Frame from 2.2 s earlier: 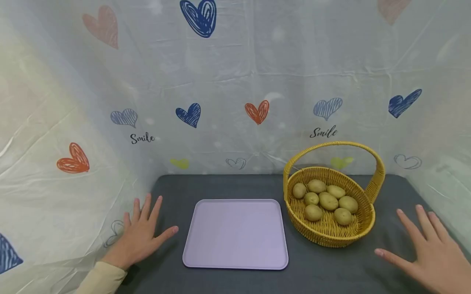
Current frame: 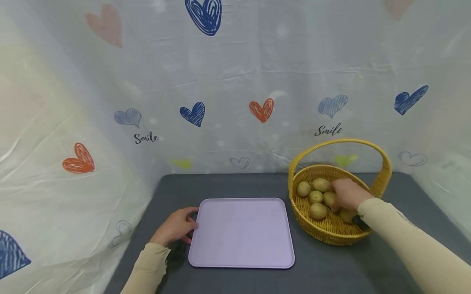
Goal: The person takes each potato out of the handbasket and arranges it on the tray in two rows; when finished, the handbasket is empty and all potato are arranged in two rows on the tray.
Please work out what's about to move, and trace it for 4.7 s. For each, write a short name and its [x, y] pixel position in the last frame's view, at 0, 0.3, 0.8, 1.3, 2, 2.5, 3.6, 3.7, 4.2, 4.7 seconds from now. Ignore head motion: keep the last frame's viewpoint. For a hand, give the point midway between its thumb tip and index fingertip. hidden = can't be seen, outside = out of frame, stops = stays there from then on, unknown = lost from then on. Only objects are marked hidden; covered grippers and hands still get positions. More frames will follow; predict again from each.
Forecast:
yellow-brown potato: [331, 199] [331, 200] [331, 193] [286, 205] [217, 210] [211, 210] stops
right hand: [330, 203] [334, 205] [326, 194] [282, 205] [213, 211] [207, 211] [221, 209] [233, 210] [304, 201] [319, 181]

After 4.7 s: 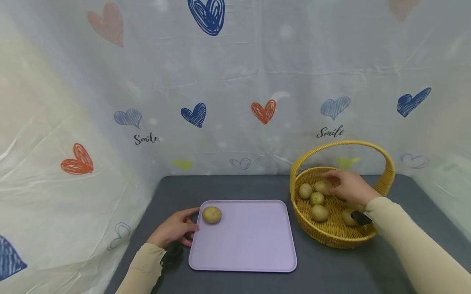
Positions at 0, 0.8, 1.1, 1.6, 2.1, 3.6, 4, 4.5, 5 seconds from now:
yellow-brown potato: [323, 187] [323, 187] [323, 187] [324, 185] [293, 200] [233, 215] stops
right hand: [321, 184] [321, 186] [321, 187] [321, 184] [291, 201] [232, 215] stops

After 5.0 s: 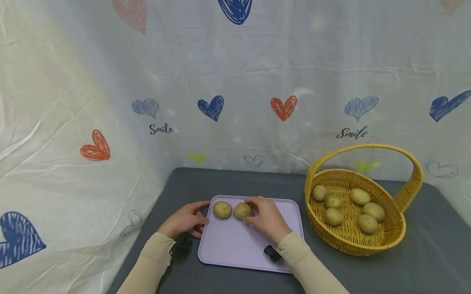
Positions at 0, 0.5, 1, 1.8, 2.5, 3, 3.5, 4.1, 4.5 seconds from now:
yellow-brown potato: [374, 211] [374, 211] [374, 211] [374, 211] [374, 211] [374, 210] [373, 211] [370, 207] [338, 204]
right hand: [242, 211] [244, 210] [244, 209] [345, 218] [375, 212] [372, 212] [372, 212] [365, 206] [334, 204]

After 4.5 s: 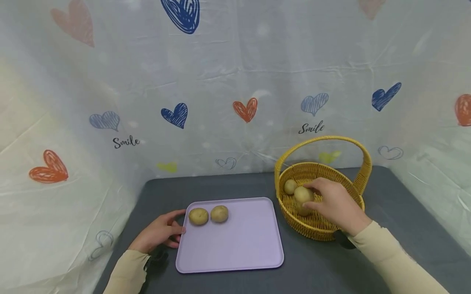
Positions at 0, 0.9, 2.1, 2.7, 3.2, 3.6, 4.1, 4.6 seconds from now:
yellow-brown potato: [304, 196] [243, 208] [240, 213] stops
right hand: [301, 196] [240, 209] [238, 213] [237, 213] [236, 213] [238, 212] [240, 209] [279, 202]

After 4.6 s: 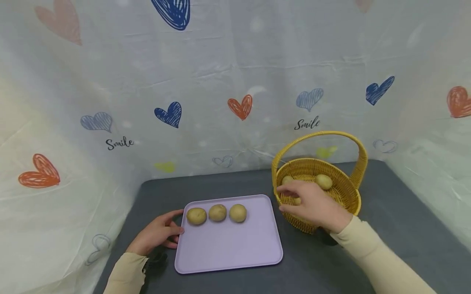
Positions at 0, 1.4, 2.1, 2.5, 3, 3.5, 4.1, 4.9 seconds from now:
pale yellow potato: [324, 181] [319, 185] [300, 187] [271, 202] [258, 209] stops
right hand: [277, 199] [318, 183] [298, 187] [269, 203] [257, 211] [256, 212] [256, 210] [287, 202]

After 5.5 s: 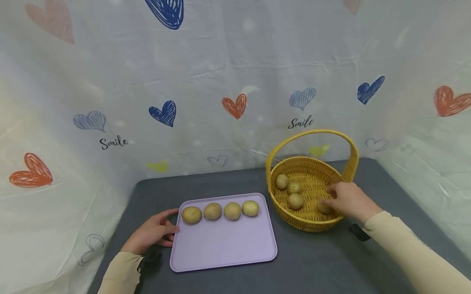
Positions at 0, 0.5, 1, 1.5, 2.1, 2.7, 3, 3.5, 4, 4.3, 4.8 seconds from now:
yellow-brown potato: [325, 207] [324, 207] [325, 207] [325, 206] [286, 196] [219, 220] [196, 231] [188, 240] stops
right hand: [322, 203] [322, 206] [324, 207] [324, 208] [284, 197] [215, 221] [194, 233] [185, 241] stops

